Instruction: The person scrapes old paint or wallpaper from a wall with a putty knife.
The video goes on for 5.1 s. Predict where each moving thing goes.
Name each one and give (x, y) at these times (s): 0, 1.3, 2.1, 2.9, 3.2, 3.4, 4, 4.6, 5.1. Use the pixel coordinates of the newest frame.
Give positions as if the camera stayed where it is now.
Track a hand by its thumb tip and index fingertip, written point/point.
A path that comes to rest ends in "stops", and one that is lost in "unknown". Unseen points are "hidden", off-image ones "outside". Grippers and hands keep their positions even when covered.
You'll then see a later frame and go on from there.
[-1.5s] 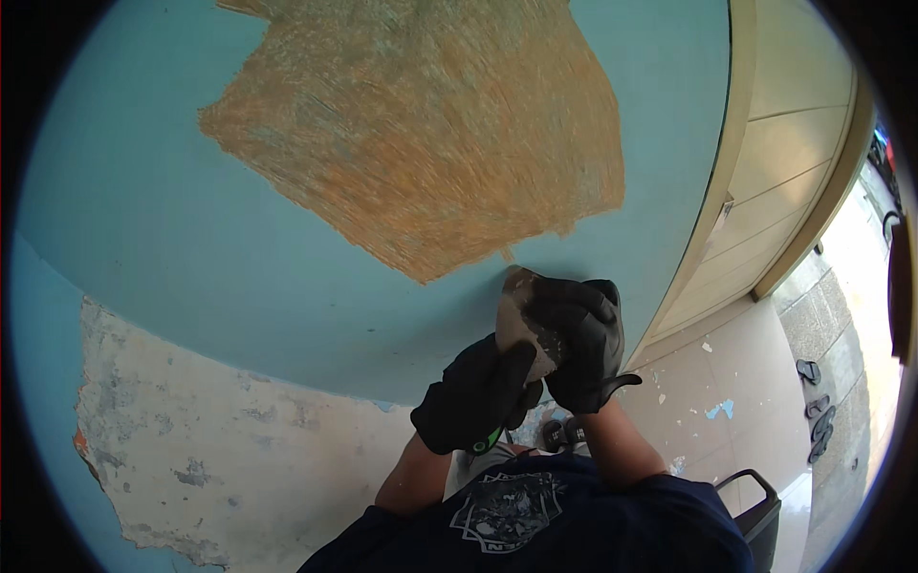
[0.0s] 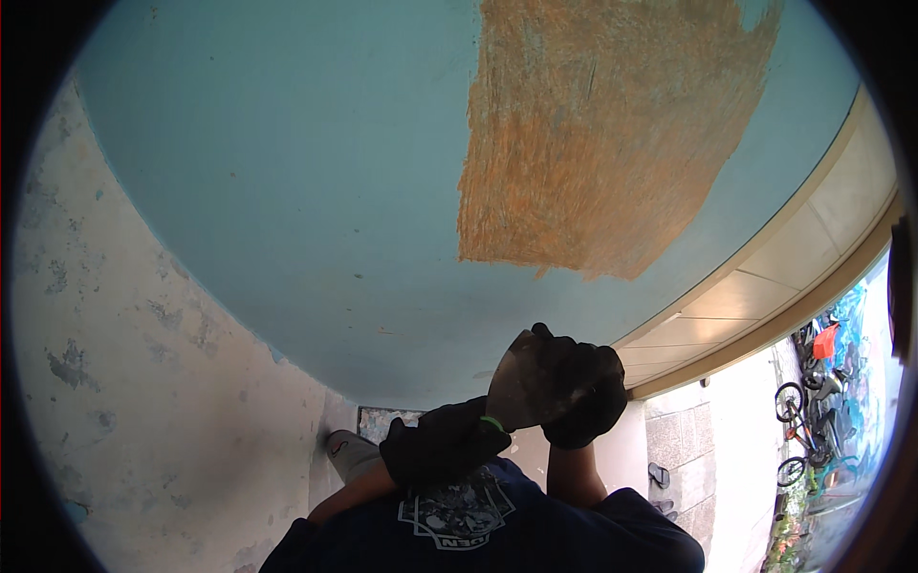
metal putty knife with green-trimmed handle: (519, 390) (526, 338) (527, 336) (531, 340) (531, 341) (527, 340) (530, 340) (528, 345) (515, 347)
left hand: (504, 442)/(503, 414) (501, 417)/(505, 392) (501, 399)/(505, 384) (503, 407)/(507, 388) (500, 405)/(504, 386) (496, 413)/(495, 399) (495, 416)/(499, 391) (498, 414)/(503, 393) (490, 398)/(475, 409)
right hand: (615, 368)/(581, 384) (650, 317)/(609, 353) (651, 310)/(608, 344) (654, 324)/(609, 351) (645, 319)/(610, 352) (647, 318)/(610, 348) (649, 317)/(605, 347) (650, 319)/(604, 351) (629, 334)/(592, 361)

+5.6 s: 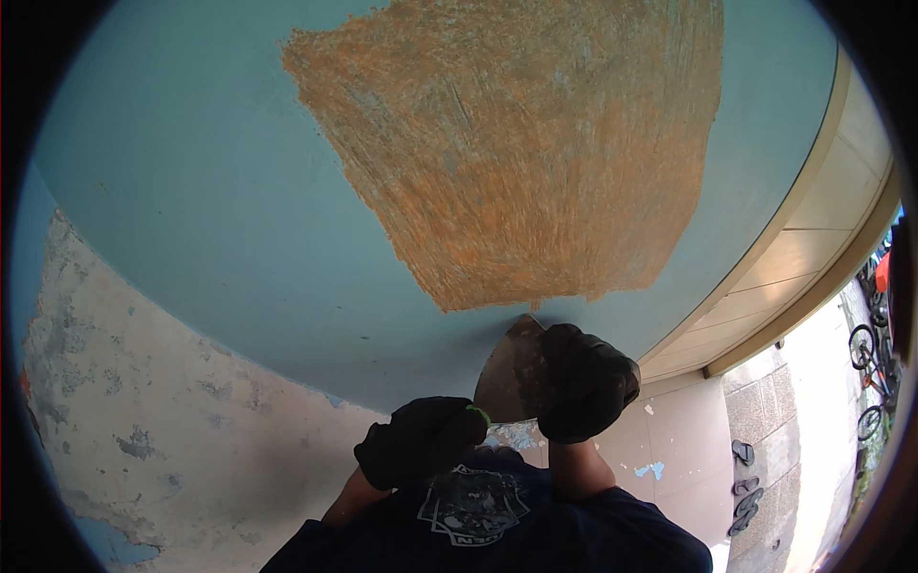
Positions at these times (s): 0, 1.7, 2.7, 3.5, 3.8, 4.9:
left hand: (471, 443)/(478, 418) (477, 433)/(472, 451) (496, 426)/(496, 413) (473, 445)/(474, 421) (474, 435)/(480, 423) (478, 424)/(476, 439)

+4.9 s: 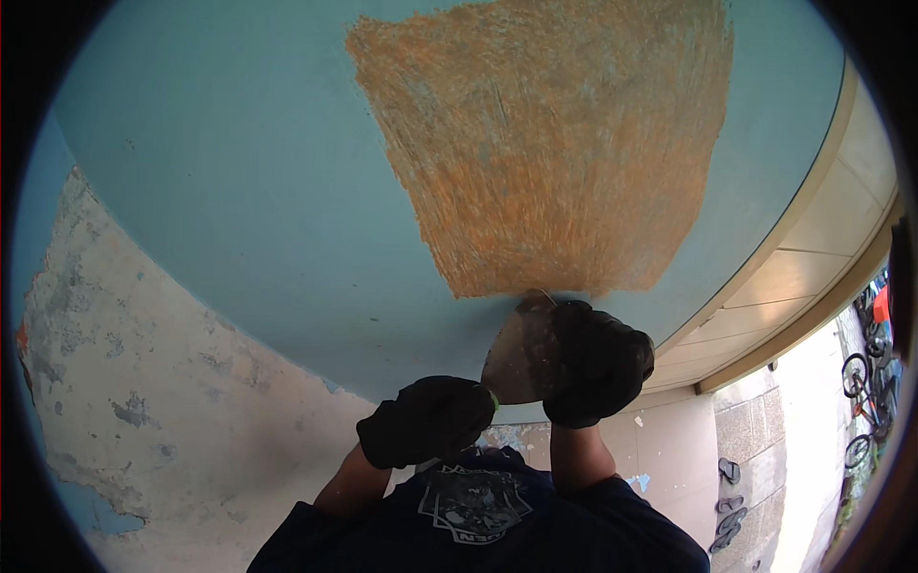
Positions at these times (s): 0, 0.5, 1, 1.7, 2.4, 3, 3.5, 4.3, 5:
left hand: (483, 410)/(480, 426) (483, 408)/(487, 418) (482, 427)/(486, 403) (483, 416)/(471, 430) (459, 395)/(456, 424) (459, 409)/(456, 429) (464, 402)/(454, 431) (458, 417)/(461, 411) (456, 418)/(469, 403)
right hand: (622, 339)/(599, 376) (616, 339)/(589, 371) (601, 351)/(577, 381) (616, 347)/(589, 380) (612, 350)/(578, 375) (603, 353)/(569, 378) (602, 346)/(566, 372) stops

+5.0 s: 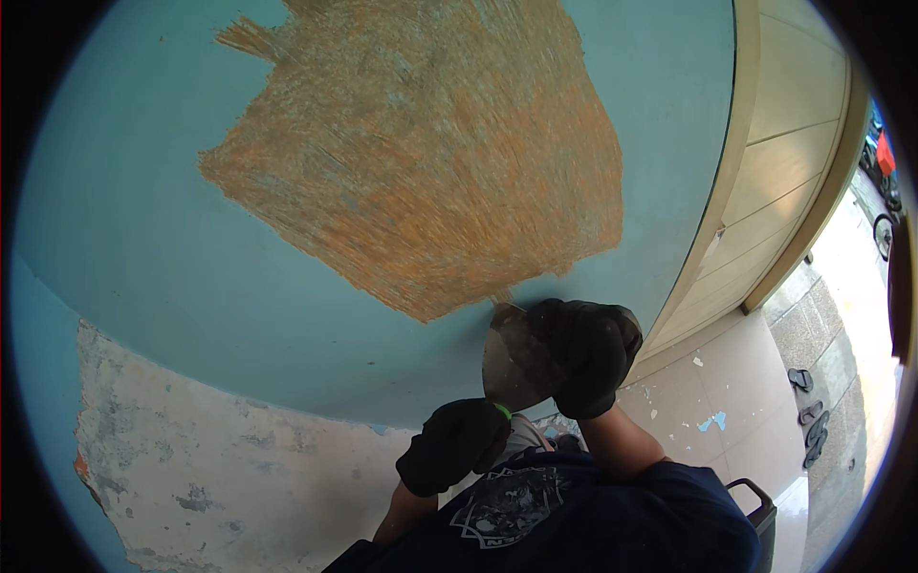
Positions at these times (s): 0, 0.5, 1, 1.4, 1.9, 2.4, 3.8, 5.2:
left hand: (482, 426)/(495, 407) (489, 442)/(491, 425) (488, 416)/(487, 438) (476, 401)/(481, 432) (475, 406)/(486, 436) (482, 398)/(484, 437) (487, 413)/(493, 438) (482, 403)/(492, 433)

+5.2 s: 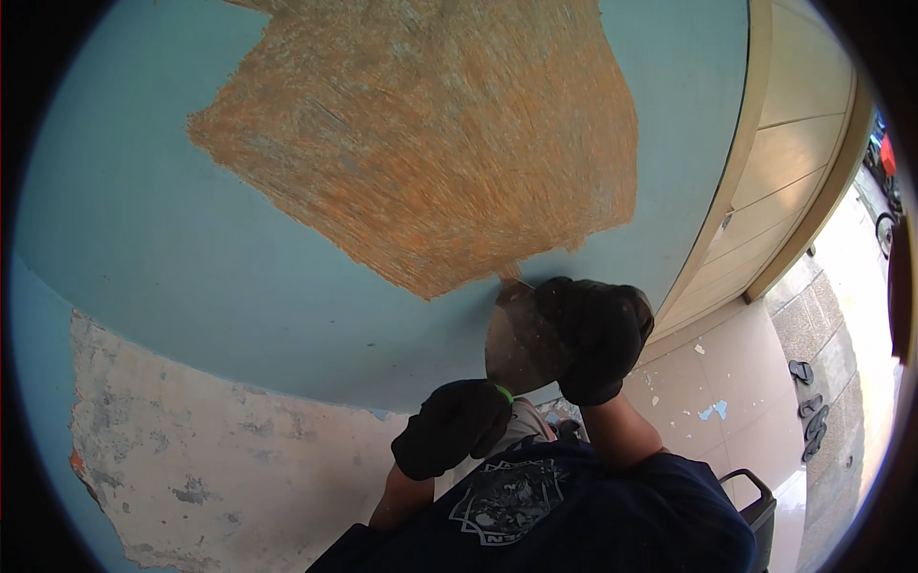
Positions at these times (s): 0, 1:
left hand: (481, 393)/(492, 425) (507, 427)/(501, 407)

